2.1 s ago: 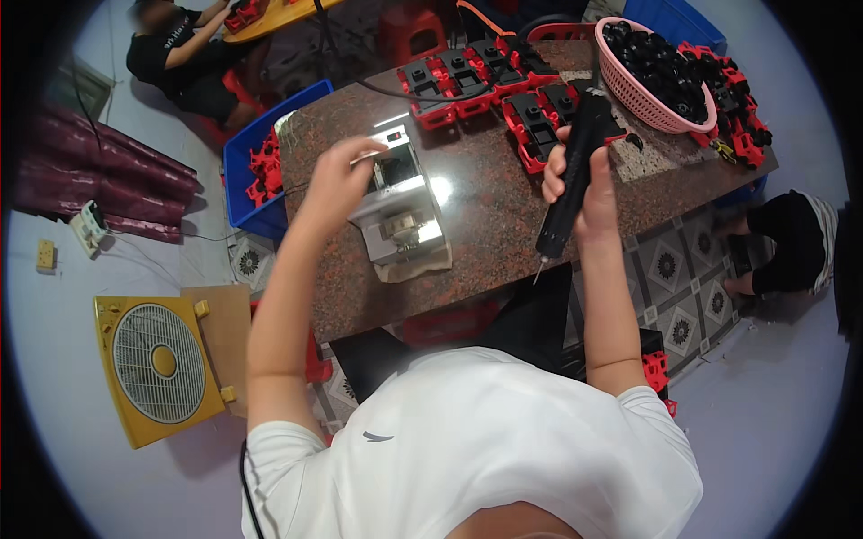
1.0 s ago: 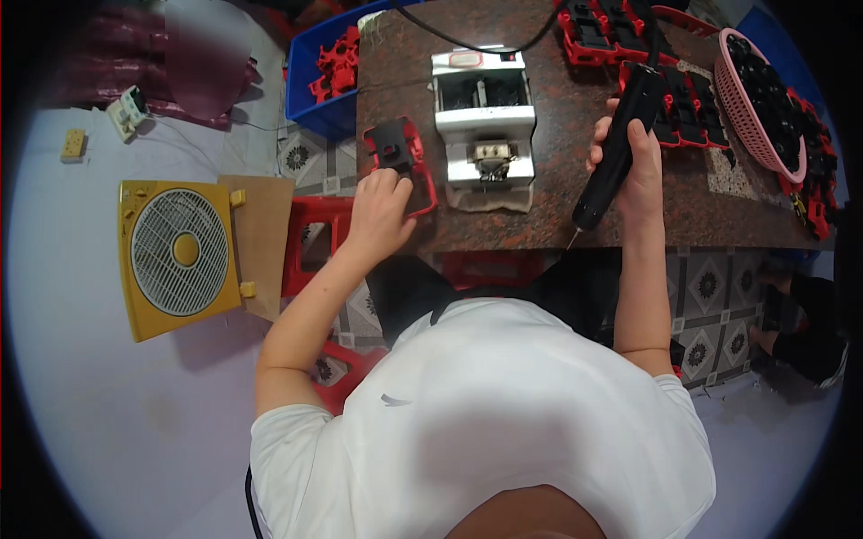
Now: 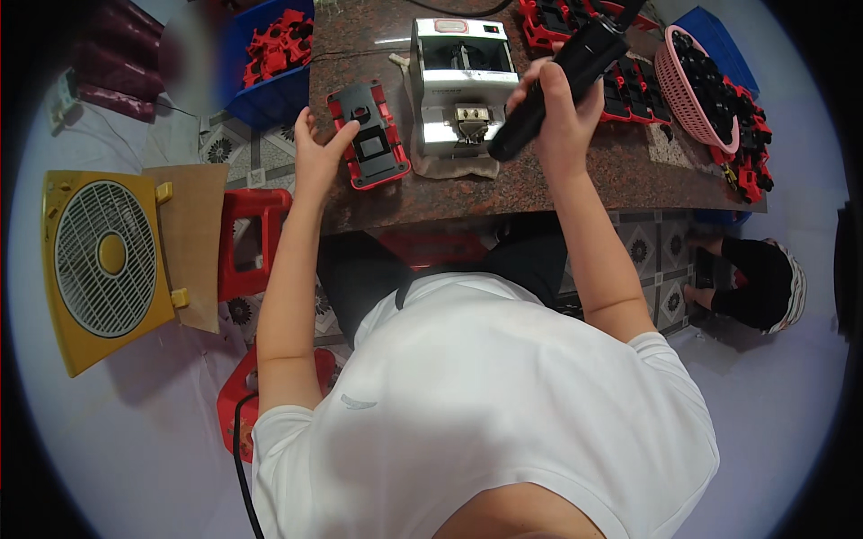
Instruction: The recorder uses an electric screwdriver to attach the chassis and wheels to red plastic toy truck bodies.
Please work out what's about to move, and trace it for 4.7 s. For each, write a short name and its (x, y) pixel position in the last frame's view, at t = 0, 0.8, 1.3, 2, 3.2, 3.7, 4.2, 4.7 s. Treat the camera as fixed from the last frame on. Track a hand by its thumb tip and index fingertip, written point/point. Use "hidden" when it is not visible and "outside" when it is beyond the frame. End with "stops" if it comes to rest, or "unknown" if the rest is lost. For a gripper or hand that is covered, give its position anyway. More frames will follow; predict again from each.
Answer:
black electric screwdriver: (560, 86) (533, 88) (533, 87) (488, 85) (439, 70) (427, 71) (415, 60) (447, 69)
left hand: (356, 122)/(309, 106) (371, 117)/(356, 112) (371, 116)/(353, 112) (378, 118)/(356, 112) unknown
right hand: (540, 64)/(549, 48) (513, 80)/(532, 52) (501, 82)/(526, 54) (463, 92)/(473, 47) (400, 85)/(413, 54) (392, 97)/(436, 29) (375, 116)/(428, 29) (399, 99)/(419, 51)

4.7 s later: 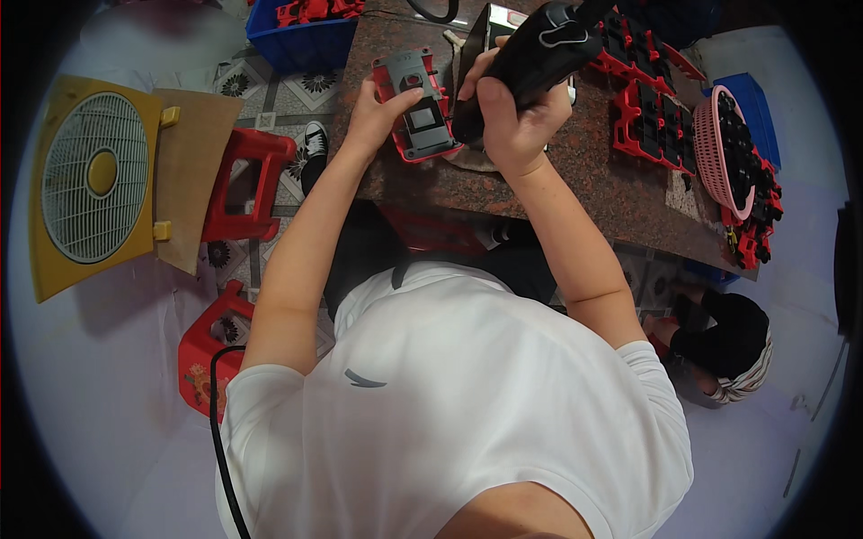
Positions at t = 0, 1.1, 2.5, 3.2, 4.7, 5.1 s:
black electric screwdriver: (529, 67) (596, 108) (584, 117) (580, 109) (642, 117) (607, 112)
right hand: (469, 80)/(505, 39) (657, 74)/(621, 69) (634, 89)/(590, 73) (618, 73)/(587, 73) (620, 98)/(627, 84) (571, 99)/(596, 81)

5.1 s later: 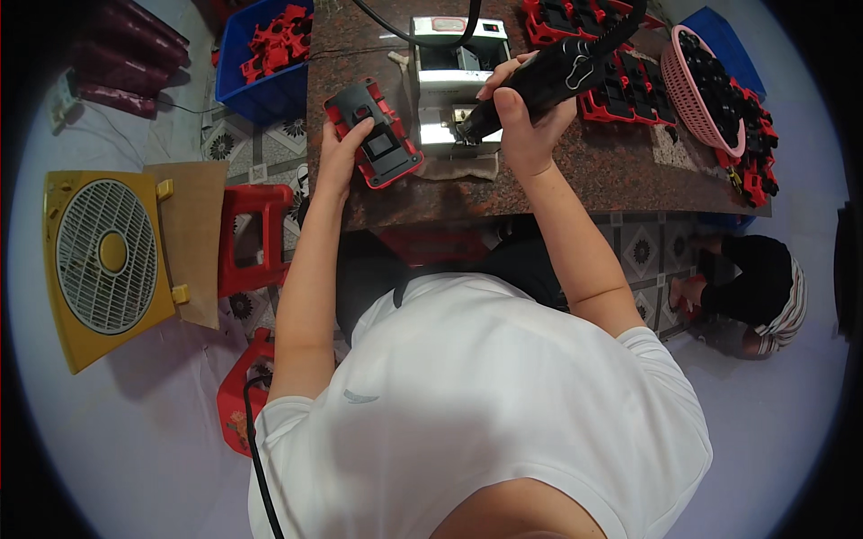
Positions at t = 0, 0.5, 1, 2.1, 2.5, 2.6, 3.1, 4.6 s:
black electric screwdriver: (537, 88) (525, 90) (468, 84) (361, 102) (409, 75) (451, 71) (516, 110) (509, 123)
red toy truck body with black chassis: (372, 133) (374, 132) (372, 134) (363, 137) (380, 132) (376, 135) (323, 176) (293, 260)
left hand: (368, 118)/(355, 110) (370, 119)/(355, 112) (372, 118)/(354, 110) (367, 111)/(354, 112) (374, 118)/(357, 107) (365, 118)/(353, 109) (270, 165)/(336, 120) (270, 287)/(323, 200)
right hand: (494, 88)/(518, 60) (480, 92)/(505, 64) (449, 76)/(445, 49) (311, 176)/(325, 111) (373, 87)/(382, 48) (426, 64)/(435, 38) (522, 99)/(511, 68) (526, 105)/(505, 79)

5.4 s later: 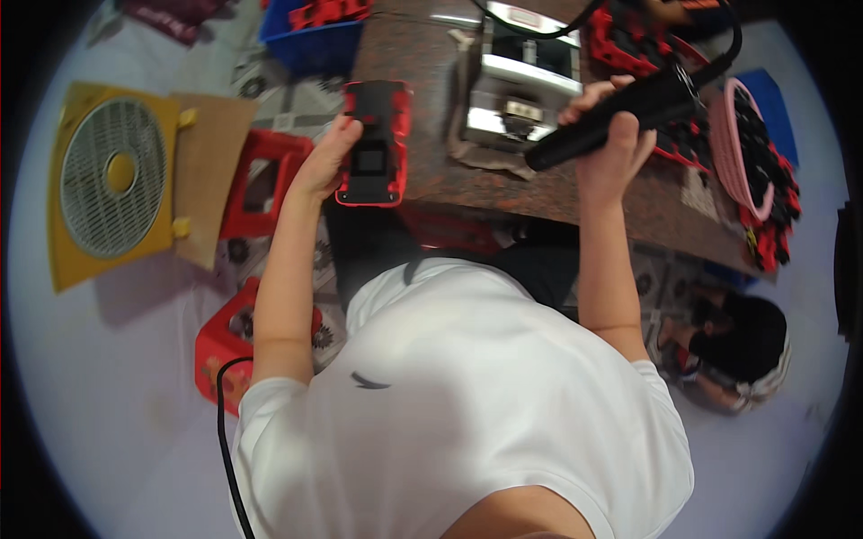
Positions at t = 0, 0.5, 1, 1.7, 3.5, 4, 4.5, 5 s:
black electric screwdriver: (614, 116) (606, 104) (589, 96) (567, 74) outside outside (589, 55) (585, 97)
red toy truck body with black chassis: (374, 143) (395, 128) (394, 129) (389, 133) (418, 136) stops
left hand: (361, 123)/(372, 108) (384, 105)/(386, 99) (383, 107)/(386, 97) (372, 107)/(375, 96) (403, 100)/(402, 94) stops
right hand: (619, 105)/(617, 79) (569, 92)/(598, 74) (548, 89)/(580, 69) (518, 79)/(563, 57) outside outside (549, 39)/(573, 27) (544, 87)/(572, 65)

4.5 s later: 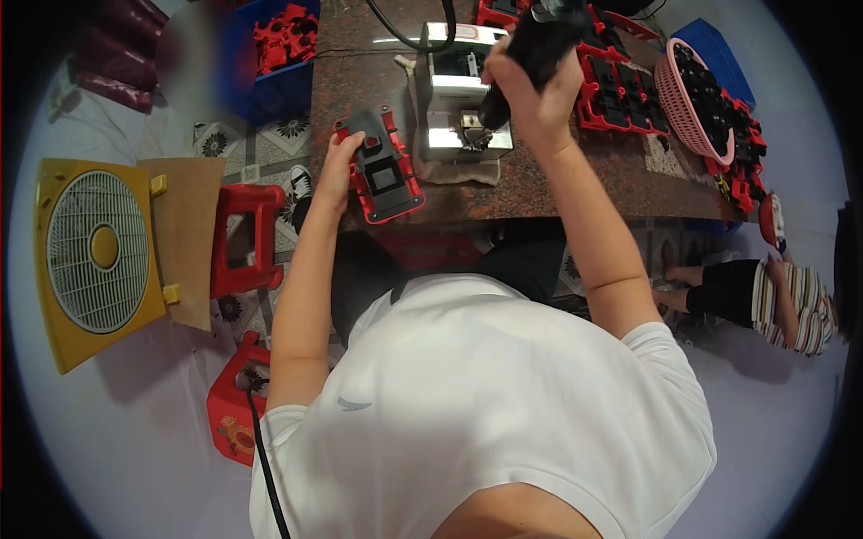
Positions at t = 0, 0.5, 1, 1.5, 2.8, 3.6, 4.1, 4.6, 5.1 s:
black electric screwdriver: (530, 61) (534, 99) (376, 40) (342, 39) (426, 50) (448, 134) (470, 145) (477, 148) (430, 219)
red toy truck body with black chassis: (378, 166) (382, 165) (388, 165) (391, 165) (389, 166) (377, 167) (301, 155) (263, 118) (626, 193)
left hand: (360, 134)/(362, 130) (362, 135)/(363, 130) (367, 132)/(369, 127) (371, 136)/(371, 130) (366, 135)/(370, 128) (354, 140)/(357, 138) (295, 149)/(281, 139) (235, 123)/(246, 98) (639, 194)/(629, 184)
right hand: (492, 54)/(511, 37) (495, 99)/(517, 72) (345, 15)/(374, 14) (304, 42)/(326, 27) (419, 3)/(411, 20) (426, 144)/(446, 106) (448, 148)/(466, 118) (458, 155)/(473, 124) (427, 235)/(437, 198)

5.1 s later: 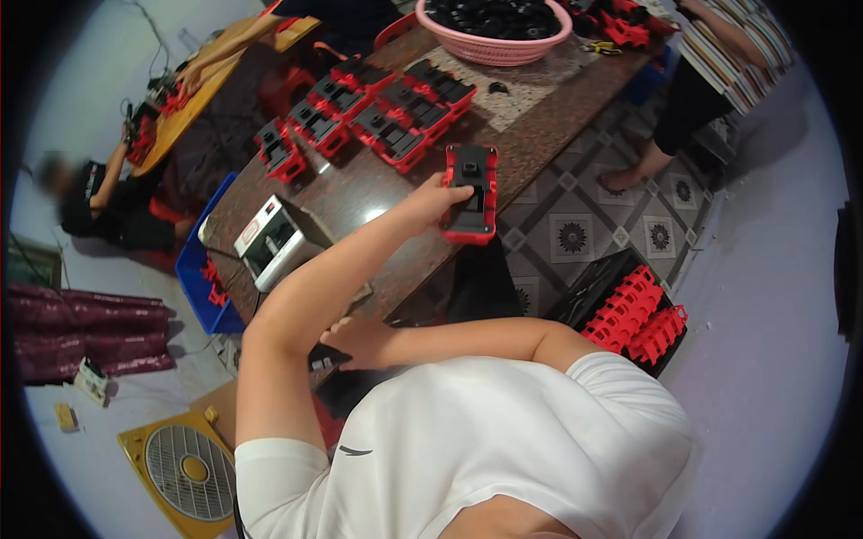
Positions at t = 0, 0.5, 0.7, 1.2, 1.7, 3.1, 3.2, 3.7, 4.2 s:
black electric screwdriver: (337, 354) (340, 355) (331, 357) (358, 355) (378, 323) (412, 189) (404, 189) (378, 206) (452, 139)
red toy truck body with black chassis: (469, 193) (483, 151) stops
pair of red toy truck bodies with black chassis: (402, 123) (402, 123) (402, 123) (402, 123) (402, 123) (400, 117) (397, 119) (393, 147) (390, 334)
left hand: (475, 183)/(472, 178) (425, 167)/(405, 152) (385, 155)/(367, 141) (410, 81)/(388, 49) (459, 93)/(457, 76) (432, 138)/(421, 114) (428, 142)/(418, 119) (414, 169)/(411, 153) (407, 326)/(383, 296)
right hand: (344, 365)/(330, 338) (353, 366)/(336, 339) (345, 370)/(327, 342) (367, 370)/(345, 344) (383, 346)/(358, 313) (404, 211)/(402, 167) (396, 211)/(398, 168) (377, 234)/(381, 183) (409, 131)/(424, 82)

